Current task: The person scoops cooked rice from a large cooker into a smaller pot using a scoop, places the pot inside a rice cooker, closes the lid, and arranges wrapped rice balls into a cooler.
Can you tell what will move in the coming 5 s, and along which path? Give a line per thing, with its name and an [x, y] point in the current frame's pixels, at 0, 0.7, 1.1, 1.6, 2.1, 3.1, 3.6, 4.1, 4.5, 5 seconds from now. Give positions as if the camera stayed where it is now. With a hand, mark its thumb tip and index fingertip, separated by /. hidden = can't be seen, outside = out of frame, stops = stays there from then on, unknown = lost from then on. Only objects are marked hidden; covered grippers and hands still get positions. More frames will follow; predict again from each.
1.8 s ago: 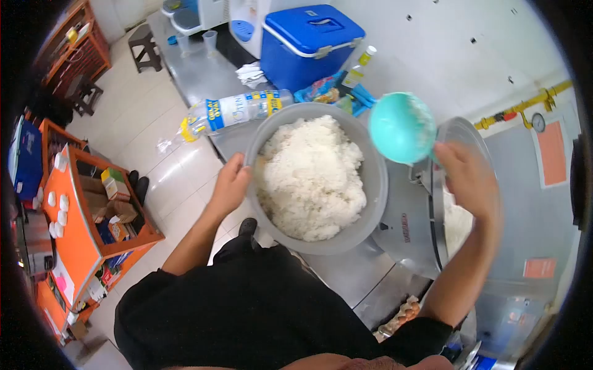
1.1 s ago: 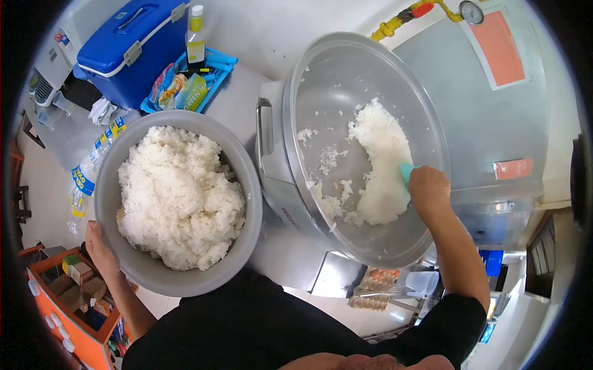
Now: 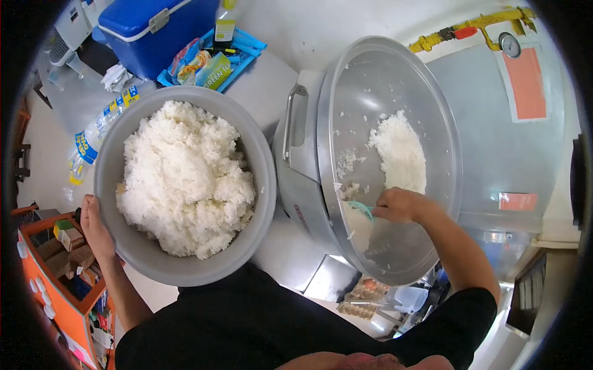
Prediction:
teal plastic scoop: [360, 210] [389, 201] [394, 148] [211, 189] [194, 258] [125, 240] [149, 261] [215, 188] [442, 173] [420, 152]
gray pot of rice: [185, 185] [184, 186] [176, 192] [155, 204] [146, 209] [141, 208] [143, 206] [149, 208] [179, 193] [184, 185]
left hand: [90, 198]/[99, 208] [91, 200]/[101, 210] [95, 200]/[101, 203] [97, 201]/[105, 207] [119, 242]/[128, 237] [121, 244]/[129, 244] [121, 243]/[130, 241] [117, 246]/[120, 242] [90, 206]/[100, 209] [91, 202]/[99, 209]
right hand: [375, 212]/[387, 212] [375, 190]/[379, 202] [419, 178]/[415, 202] [242, 220]/[259, 218] [224, 294]/[246, 287] [129, 248]/[155, 247] [155, 255]/[170, 251] [278, 260]/[317, 263] [460, 182]/[463, 186] [435, 160]/[438, 160]

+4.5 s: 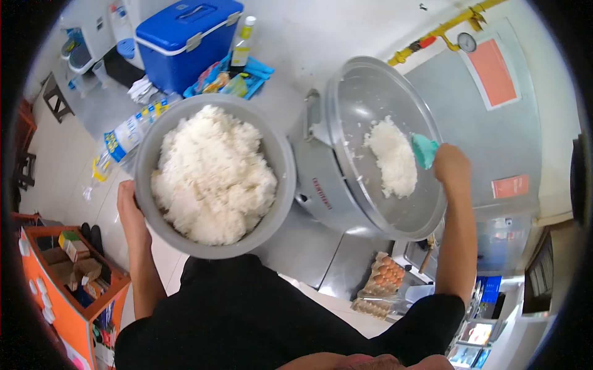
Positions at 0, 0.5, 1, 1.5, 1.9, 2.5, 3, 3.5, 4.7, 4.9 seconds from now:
teal plastic scoop: [423, 151] [407, 144] [364, 123] [377, 160] [354, 143] [343, 138] [384, 141] [368, 147] [226, 140] [221, 137]
gray pot of rice: [215, 176] [214, 177] [216, 176] [216, 175] [217, 174] [217, 175] [217, 173] [199, 180] [193, 179] [190, 181]
right hand: [439, 154]/[443, 159] [420, 148]/[422, 149] [379, 129]/[385, 131] [394, 161]/[408, 169] [366, 149]/[377, 157] [353, 152]/[359, 159] [389, 162]/[390, 168] [372, 147]/[376, 170] [246, 151]/[254, 157] [251, 133]/[260, 139]

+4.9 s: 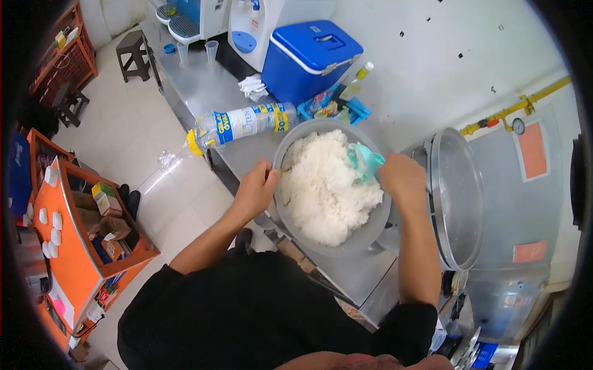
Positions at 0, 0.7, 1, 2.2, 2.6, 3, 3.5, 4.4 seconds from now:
teal plastic scoop: [365, 162] [358, 175] [375, 166] [456, 197] [420, 174] [435, 184] [419, 206] [439, 210]
right hand: [393, 168]/[393, 173] [380, 198]/[387, 182] [400, 189]/[403, 187] [468, 207]/[469, 214] [436, 181]/[436, 177] [450, 192]/[449, 190] [432, 213]/[433, 213] [444, 216]/[443, 221]

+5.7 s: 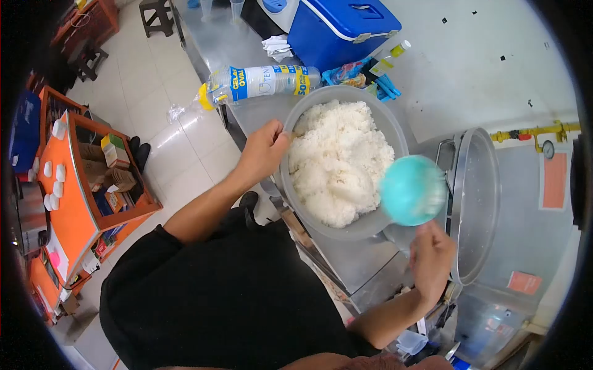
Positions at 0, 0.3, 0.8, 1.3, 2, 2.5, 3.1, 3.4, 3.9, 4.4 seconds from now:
teal plastic scoop: [412, 191] [366, 191] [462, 219] [437, 243] [459, 224] [476, 206] [402, 141] [400, 142] [371, 141] [361, 132]
left hand: [284, 134]/[279, 140] [283, 133]/[281, 139] [279, 130]/[276, 137] [276, 125]/[278, 135] [277, 128]/[276, 134] [281, 131]/[280, 143] [285, 134]/[286, 148] stops
right hand: [417, 228]/[412, 228] [395, 210]/[396, 208] [479, 231]/[481, 235] [453, 248]/[457, 253] [443, 197]/[442, 206] [476, 207]/[474, 209] [414, 174]/[417, 175] [404, 179]/[417, 164] [397, 165]/[396, 167] [389, 148]/[394, 158]

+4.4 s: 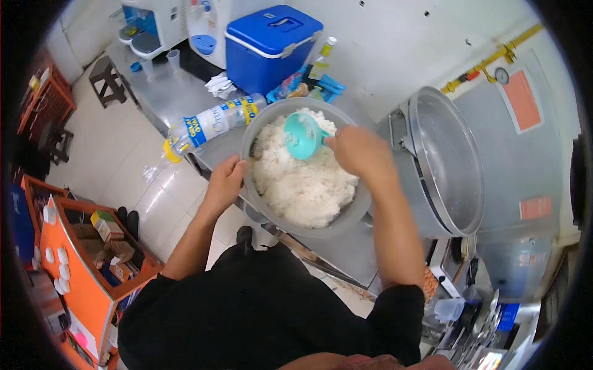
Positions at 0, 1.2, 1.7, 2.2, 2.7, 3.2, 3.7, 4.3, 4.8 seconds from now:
teal plastic scoop: [304, 136] [411, 127] [423, 150] [420, 178] [425, 202] [406, 171] [421, 168] [422, 177] [421, 171]
gray pot of rice: [307, 167] [303, 169] [293, 172] [297, 171] [288, 177] [302, 171] [306, 169] [305, 169] [310, 166]
left hand: [244, 163]/[245, 171] [240, 155]/[243, 166] [228, 158]/[228, 161] [234, 158]/[236, 166] [221, 161]/[216, 163] [233, 158]/[238, 167] [238, 158]/[242, 169] stops
right hand: [333, 140]/[344, 147] [427, 137]/[426, 133] [441, 154]/[440, 151] [441, 173]/[435, 169] [444, 198]/[443, 197] [419, 175]/[423, 180] [439, 175]/[440, 181] [438, 183]/[443, 187] [428, 175]/[427, 177]

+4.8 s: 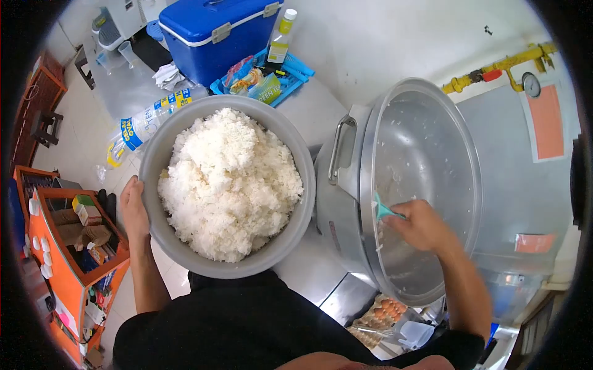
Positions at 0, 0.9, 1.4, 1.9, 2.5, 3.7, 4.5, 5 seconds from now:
teal plastic scoop: [382, 210] [244, 206] [319, 247] [280, 239] [307, 238] hidden hidden hidden
gray pot of rice: [227, 186] [199, 196] [195, 198] [198, 197] [196, 199] [207, 196] [202, 237] [126, 323]
left hand: [139, 181]/[144, 191] [143, 184]/[149, 192] [141, 184]/[150, 190] [142, 182]/[150, 189] [140, 185]/[143, 201] [140, 149]/[148, 153] [138, 221]/[142, 224] [98, 333]/[101, 330]
right hand: [390, 220]/[391, 219] [263, 254]/[280, 231] [299, 279]/[322, 271] [280, 277]/[302, 263] [293, 288]/[315, 269] [305, 254]/[296, 257] [235, 213]/[226, 207] [130, 295]/[131, 293]

